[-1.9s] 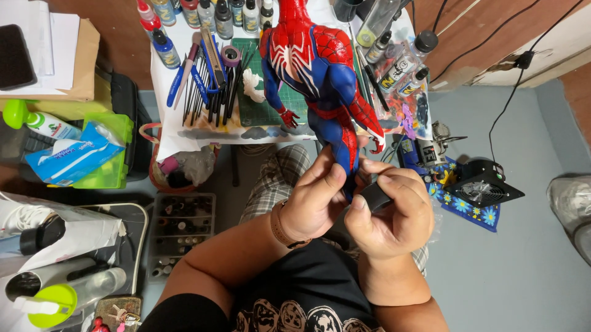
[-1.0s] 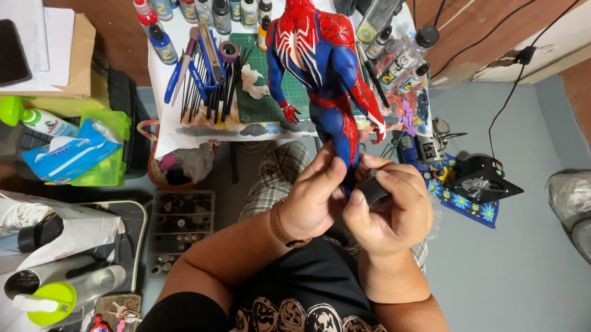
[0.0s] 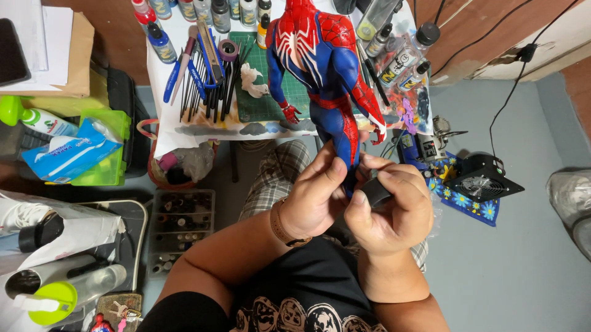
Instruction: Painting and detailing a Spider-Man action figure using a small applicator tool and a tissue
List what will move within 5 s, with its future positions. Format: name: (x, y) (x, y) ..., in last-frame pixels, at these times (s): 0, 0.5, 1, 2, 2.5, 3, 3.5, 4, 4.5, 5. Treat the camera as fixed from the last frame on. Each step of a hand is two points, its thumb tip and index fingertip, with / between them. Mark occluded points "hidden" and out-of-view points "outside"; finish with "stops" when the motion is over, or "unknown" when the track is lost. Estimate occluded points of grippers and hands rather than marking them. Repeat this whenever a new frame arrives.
large Spider-Man action figure: (325, 89) (327, 92) (334, 96) (330, 87) (323, 84) (338, 90) (325, 91) (250, 74) (288, 85) (313, 97)
black bottle cap with applicator brush: (374, 192) (406, 222) (400, 221) (437, 232) (413, 225) (392, 214) (436, 193) (349, 128) (341, 231) (343, 229)
left hand: (341, 156)/(360, 132) (341, 159)/(359, 143) (346, 158)/(363, 145) (342, 158)/(366, 133) (339, 145)/(355, 136) (344, 155)/(361, 146) (330, 154)/(349, 146) (268, 134)/(288, 119) (289, 151)/(307, 140) (304, 161)/(324, 152)
right hand: (356, 191)/(382, 177) (391, 237)/(417, 214) (380, 235)/(408, 209) (430, 246)/(447, 220) (403, 240)/(420, 216) (371, 228)/(391, 200) (431, 207)/(447, 183) (344, 130)/(354, 116) (331, 239)/(357, 216) (329, 241)/(340, 227)

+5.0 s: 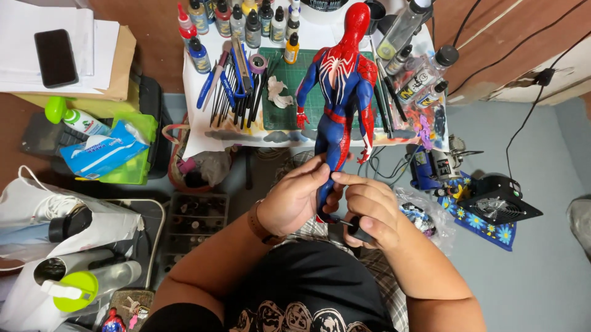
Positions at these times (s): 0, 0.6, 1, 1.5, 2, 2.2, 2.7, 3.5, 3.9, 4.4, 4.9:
large Spider-Man action figure: (338, 107) (345, 111) (344, 116) (346, 116) (348, 119) (348, 120) (358, 126) stops
black bottle cap with applicator brush: (362, 231) (377, 245) (411, 259) (413, 254) (390, 226) (388, 220) (373, 215) (369, 214) (369, 214) (373, 218) (368, 217)
left hand: (326, 166)/(345, 159) (331, 170)/(349, 165) (337, 174)/(347, 177) (349, 191)/(356, 168) (332, 167)/(361, 171) (338, 173)/(363, 168) (345, 175)/(365, 183) (347, 176)/(368, 175) (347, 177)/(369, 176) (347, 180)/(367, 175) (348, 179)/(367, 185)
right hand: (348, 242)/(360, 228) (364, 259)/(385, 241) (395, 276)/(426, 254) (400, 273)/(426, 250) (372, 232)/(392, 213) (371, 224)/(390, 207) (356, 217)/(378, 202) (353, 216)/(374, 202) (354, 216)/(375, 203) (355, 219)/(377, 206) (353, 220)/(372, 205)

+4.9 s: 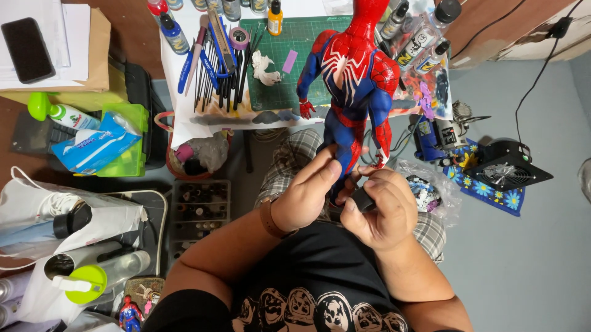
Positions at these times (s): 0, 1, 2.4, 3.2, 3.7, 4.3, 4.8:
large Spider-Man action figure: (349, 103) (353, 104) (340, 101) (311, 67) (326, 51) (168, 47) (169, 42)
black bottle cap with applicator brush: (363, 198) (370, 196) (374, 205) (407, 189) (413, 183) (294, 70) (329, 85)
crumpled white tissue: (265, 69) (265, 69) (265, 69) (265, 69) (265, 69) (265, 69) (283, 64)
left hand: (339, 159)/(361, 164) (341, 164)/(364, 153) (333, 154)/(356, 157) (308, 120)/(340, 121) (323, 119)/(337, 115) (206, 107)/(221, 108) (211, 105)/(227, 100)
right hand: (347, 202)/(367, 185) (353, 196)/(377, 182) (356, 208)/(378, 189) (395, 193)/(411, 174) (400, 186)/(419, 170) (290, 69)/(287, 56) (325, 87)/(329, 68)

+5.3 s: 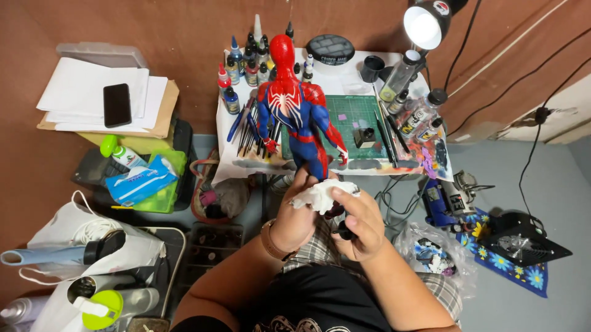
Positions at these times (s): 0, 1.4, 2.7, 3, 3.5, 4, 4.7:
large Spider-Man action figure: (299, 124) (312, 130) (325, 133) (329, 122) (334, 126) (282, 99) (283, 95)
black bottle cap with applicator brush: (346, 230) (342, 221) (351, 221) (375, 244) (356, 225) (367, 149) (365, 143)
crumpled white tissue: (323, 195) (339, 196) (352, 197) (360, 212) (362, 199) (341, 144) (309, 134)
left hand: (312, 176)/(324, 168) (326, 177)/(335, 158) (333, 178)/(343, 160) (335, 175)/(355, 168) (340, 171)/(356, 165) (288, 142)/(303, 147) (287, 146)/(305, 141)
right hand: (330, 234)/(343, 218) (330, 222)/(339, 205) (338, 225)/(349, 205) (358, 252)/(373, 230) (342, 227)/(355, 210) (359, 149)/(367, 139) (358, 142)/(367, 125)

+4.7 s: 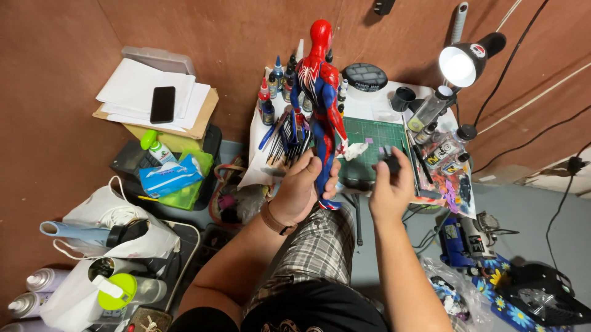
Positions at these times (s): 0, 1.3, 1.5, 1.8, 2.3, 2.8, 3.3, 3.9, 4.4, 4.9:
large Spider-Man action figure: (322, 111) (359, 141) (361, 142) (363, 143) (365, 146) (368, 148) (370, 149) stops
black bottle cap with applicator brush: (392, 166) (398, 248) (388, 246) (388, 244) (387, 248) (398, 234) (395, 229) stops
left hand: (319, 157)/(335, 155) (360, 195)/(378, 190) (361, 198)/(376, 190) (362, 199)/(377, 193) (363, 203)/(378, 191) stops
right hand: (384, 164)/(395, 149) (377, 246)/(403, 237) (367, 244)/(392, 238) (365, 241)/(391, 234) (365, 244)/(392, 240) (376, 225)/(403, 225) (379, 219)/(402, 221) stops

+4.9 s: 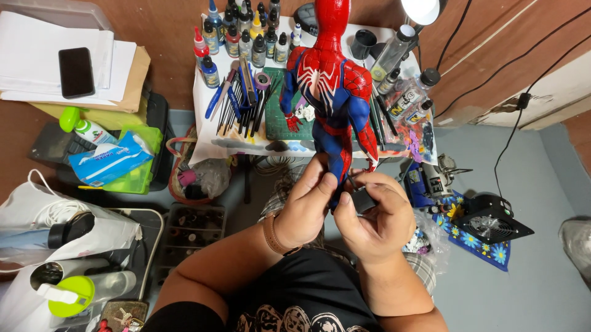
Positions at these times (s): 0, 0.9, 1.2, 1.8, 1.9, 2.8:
black bottle cap with applicator brush: (362, 200) (361, 202) (364, 201) (363, 202) (363, 202) (369, 225)
right hand: (344, 191)/(368, 190) (343, 192)/(367, 192) (346, 191)/(369, 191) (342, 192)/(366, 191) (343, 194)/(367, 192) (346, 221)/(374, 216)

